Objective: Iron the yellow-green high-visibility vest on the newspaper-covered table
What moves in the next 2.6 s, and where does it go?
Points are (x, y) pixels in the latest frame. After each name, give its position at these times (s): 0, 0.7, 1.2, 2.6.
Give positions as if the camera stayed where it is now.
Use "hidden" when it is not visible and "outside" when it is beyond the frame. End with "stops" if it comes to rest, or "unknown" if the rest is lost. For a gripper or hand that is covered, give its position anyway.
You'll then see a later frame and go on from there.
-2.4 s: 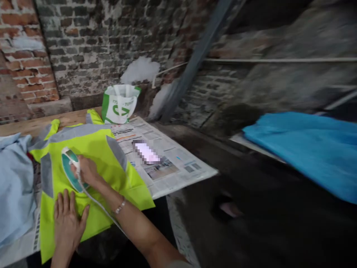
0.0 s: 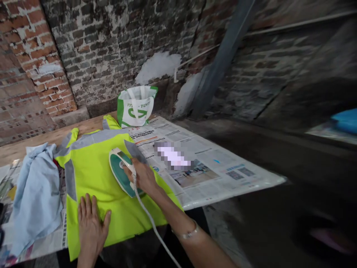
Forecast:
teal and white steam iron: hidden (123, 170) (109, 149) (108, 182)

